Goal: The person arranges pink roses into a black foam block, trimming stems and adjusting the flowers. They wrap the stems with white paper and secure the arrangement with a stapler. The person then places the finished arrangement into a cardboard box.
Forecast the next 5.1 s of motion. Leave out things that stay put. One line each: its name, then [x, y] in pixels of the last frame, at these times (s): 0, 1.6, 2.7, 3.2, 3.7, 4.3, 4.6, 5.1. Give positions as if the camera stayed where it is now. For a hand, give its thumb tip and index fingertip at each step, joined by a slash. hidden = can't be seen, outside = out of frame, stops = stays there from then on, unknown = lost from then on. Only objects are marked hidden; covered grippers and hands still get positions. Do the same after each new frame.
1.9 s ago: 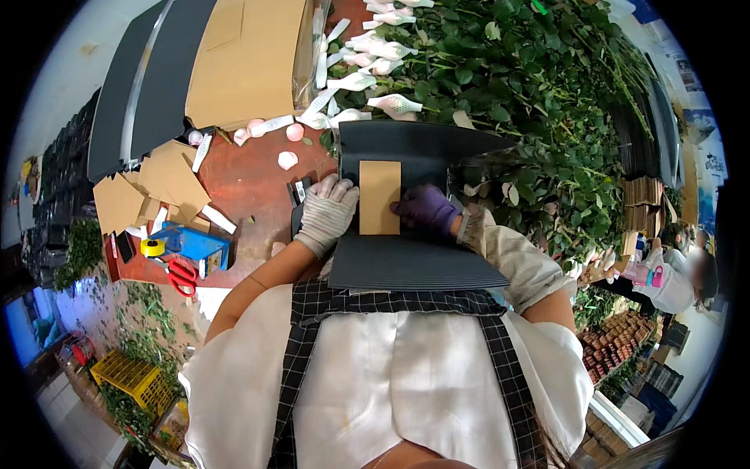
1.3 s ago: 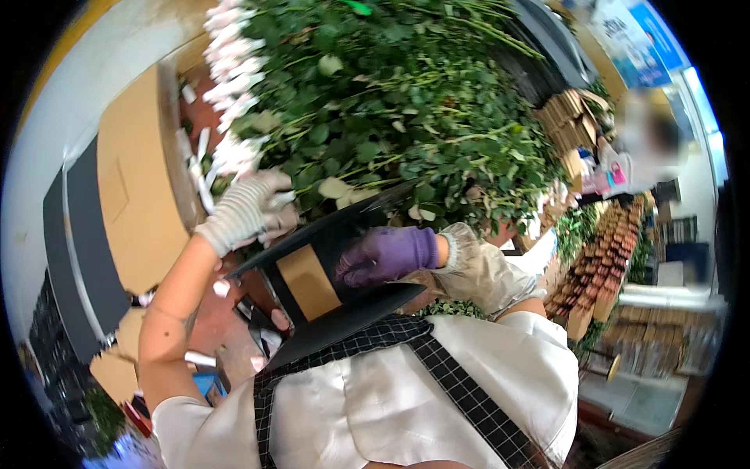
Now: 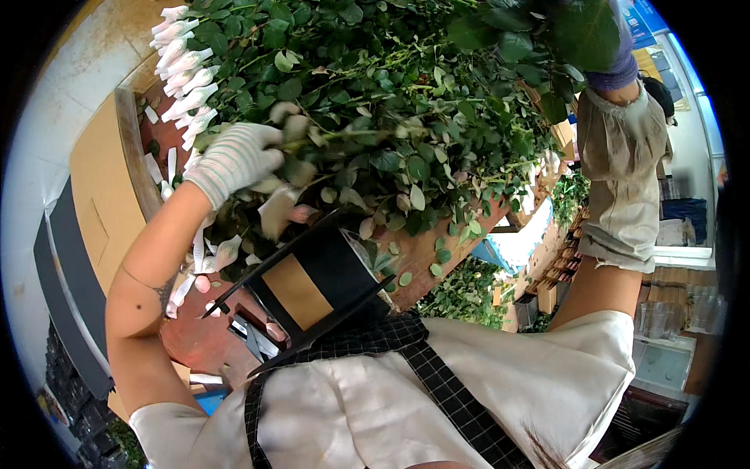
bunch of pink roses: [527, 41] [476, 56] hidden [503, 331] [474, 321] [476, 397] [398, 377] [369, 433]
deep coral rose: hidden hidden hidden hidden [462, 319] [406, 363] [378, 382] [349, 441]
white mesh bud sleeves: hidden hidden hidden [508, 320] [470, 325] [492, 435] outside outside
left hand: [276, 154]/[274, 149] [288, 174]/[277, 154] [224, 252]/[257, 246] [453, 340]/[464, 295] [551, 454]/[550, 405] [497, 427]/[482, 440] outside outside
right hand: outside [445, 67]/[408, 10] [657, 271]/[682, 225] [464, 358]/[451, 334] [466, 341]/[447, 329] [448, 385]/[425, 383] [393, 394]/[369, 391] [375, 437]/[357, 435]

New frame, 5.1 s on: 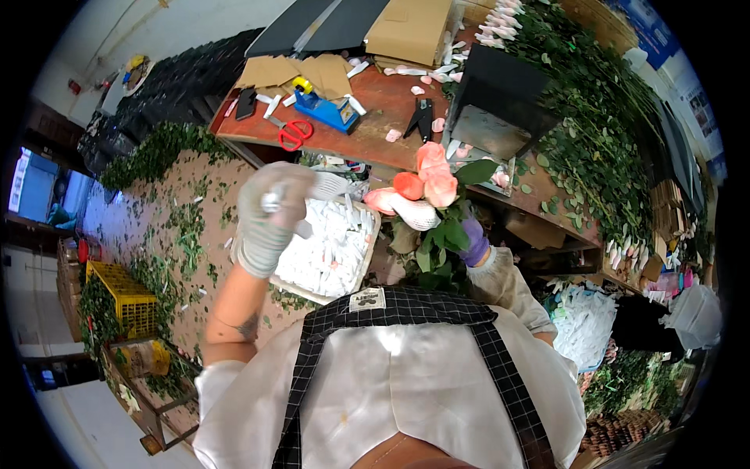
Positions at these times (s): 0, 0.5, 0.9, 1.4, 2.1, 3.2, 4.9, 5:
bunch of pink roses: [427, 202] [423, 202] [467, 214] [504, 249] [507, 271] [505, 251] [532, 231] [532, 225]
deep coral rose: [408, 185] [408, 182] [453, 211] [487, 257] [487, 290] [488, 247] [510, 198] [519, 193]
left hand: [310, 195]/[310, 184] [294, 202]/[283, 193] [396, 197]/[399, 176] [496, 248]/[508, 223] [493, 270]/[510, 250] [505, 264]/[507, 234] [513, 266]/[521, 222] [499, 235]/[501, 211]
right hand: [425, 209]/[415, 195] [398, 204]/[380, 190] [445, 223]/[430, 200] [494, 248]/[491, 222] [511, 266]/[507, 239] [493, 261]/[492, 238] [516, 231]/[515, 203] [526, 228]/[524, 199]

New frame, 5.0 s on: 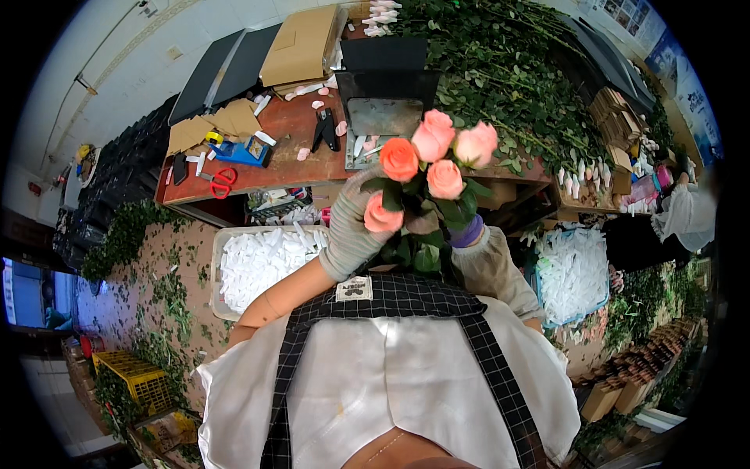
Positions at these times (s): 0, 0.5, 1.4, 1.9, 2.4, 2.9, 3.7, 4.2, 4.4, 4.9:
bunch of pink roses: [425, 184] [385, 168] [382, 166] [338, 178] [407, 219] [370, 178] [388, 191] [446, 184] [433, 158] [429, 128]
pale pink rose: [476, 145] [478, 156] [482, 173] [651, 296] hidden hidden hidden hidden hidden hidden
deep coral rose: [398, 159] [349, 134] [354, 118] [281, 121] [419, 178] [406, 139] [603, 328] hidden hidden hidden
left hand: [393, 207]/[384, 184] [400, 186]/[385, 171] [370, 150]/[359, 136] [343, 183]/[338, 169] [393, 207]/[390, 190] [374, 176]/[374, 165] [398, 192]/[402, 173] [455, 166]/[471, 183] [458, 156]/[472, 159] [434, 128]/[449, 124]
right hand: [422, 190]/[410, 163] [396, 192]/[391, 159] [432, 193]/[441, 171] [619, 287]/[625, 283] [426, 228]/[424, 188] [406, 188]/[405, 172] [592, 333]/[613, 338] [449, 214]/[437, 163] [440, 195]/[429, 147] [423, 156]/[428, 113]

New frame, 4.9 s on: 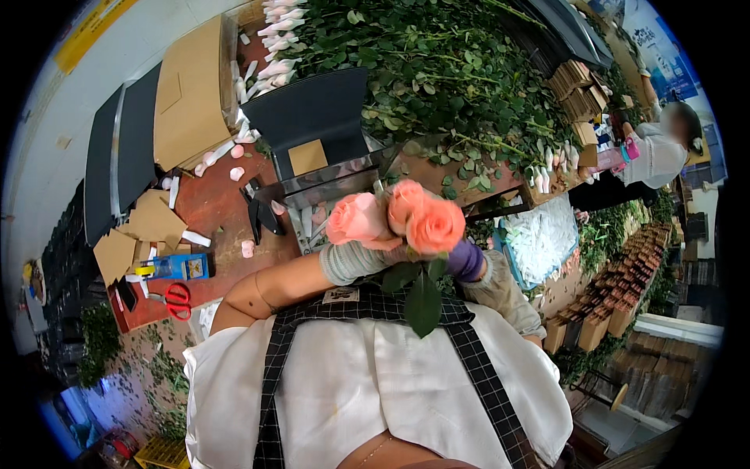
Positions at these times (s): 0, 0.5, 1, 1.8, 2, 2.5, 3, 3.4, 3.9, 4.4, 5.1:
bunch of pink roses: [398, 226] [411, 250] [459, 286] [479, 282] [466, 279] [325, 314] [330, 319] [360, 320] [378, 335] [383, 343] [391, 343]
long metal tweezers: hidden hidden hidden hidden hidden [329, 217] [322, 204] [472, 219] [516, 374] [513, 380] [514, 364]
left hand: [410, 238]/[422, 215] [355, 217]/[377, 205] [429, 275]/[420, 262] [452, 276]/[443, 265] [441, 274]/[435, 267] [331, 309]/[328, 295] [309, 321]/[316, 292] [351, 334]/[340, 294] [360, 366]/[364, 303] [365, 367]/[363, 318] [384, 374]/[362, 332]
right hand: [398, 263]/[390, 200] [452, 284]/[467, 234] [530, 308]/[531, 286] [521, 312]/[545, 279] [506, 312]/[524, 271] [355, 215]/[344, 209] [347, 210]/[339, 200] [452, 233]/[431, 230] [520, 357]/[512, 321] [516, 361]/[509, 323] [509, 344]/[505, 321]

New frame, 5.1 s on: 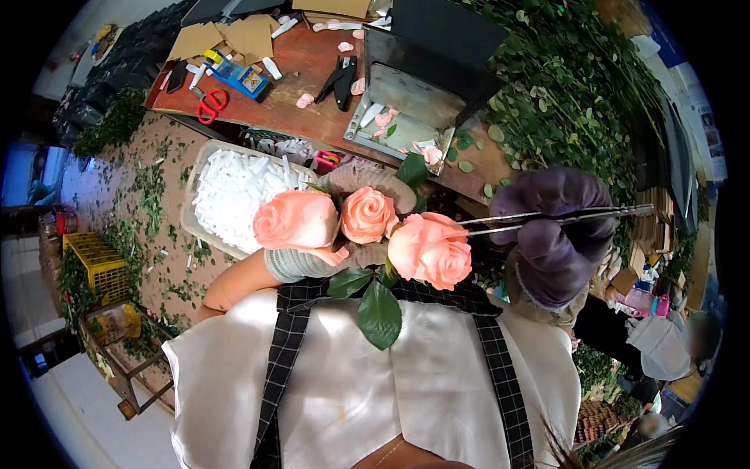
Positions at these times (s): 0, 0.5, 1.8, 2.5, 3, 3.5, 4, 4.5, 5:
bunch of pink roses: [368, 234] [374, 238] [363, 236] [354, 227] [388, 207] [364, 235] [354, 235] [350, 221] [351, 228]
long metal tweezers: [551, 218] [548, 213] [397, 126] [401, 128] [405, 131] [390, 123] [395, 127] [399, 131] [520, 134]
left hand: [335, 259]/[352, 200] [356, 219]/[391, 206] [336, 228]/[358, 211] [328, 215]/[342, 200] [371, 223]/[387, 206] [345, 252]/[357, 206] [295, 229]/[324, 197] [283, 219]/[312, 188] [291, 255]/[326, 218]
right hand: [531, 244]/[540, 208] [515, 230]/[524, 198] [404, 140]/[412, 136] [406, 133]/[411, 123] [458, 154]/[452, 145] [404, 134]/[407, 130] [410, 133]/[411, 127] [400, 135]/[405, 117] [494, 144]/[492, 116]

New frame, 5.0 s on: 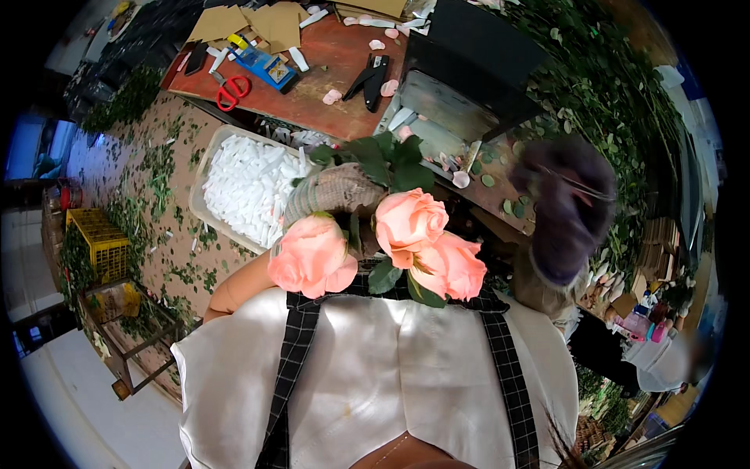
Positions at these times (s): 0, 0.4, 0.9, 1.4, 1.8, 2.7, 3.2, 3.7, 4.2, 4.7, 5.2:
bunch of pink roses: [377, 237] [391, 241] [393, 240] [393, 245] [390, 242] [402, 239] [401, 241] [401, 242] [399, 243] [397, 244] [386, 229]
long metal tweezers: [572, 185] [578, 257] [568, 245] [548, 239] [577, 259] [591, 264] [575, 267] [579, 260] [579, 263] [557, 277] [560, 268]
left hand: [316, 261]/[352, 223] [330, 285]/[375, 251] [335, 289]/[380, 256] [331, 287]/[377, 257] [344, 280]/[386, 247] [397, 253]/[426, 217] [397, 246]/[425, 212] [389, 245]/[419, 211] [381, 255]/[412, 224] [380, 240]/[408, 212] [339, 261]/[367, 240]
right hand: [542, 185]/[543, 156] [577, 286]/[577, 264] [555, 247]/[562, 237] [529, 227]/[535, 225] [560, 256]/[558, 259] [563, 282]/[561, 267] [540, 275]/[552, 264] [545, 282]/[561, 263] [537, 296]/[552, 276] [501, 277]/[525, 269] [479, 264]/[503, 254]

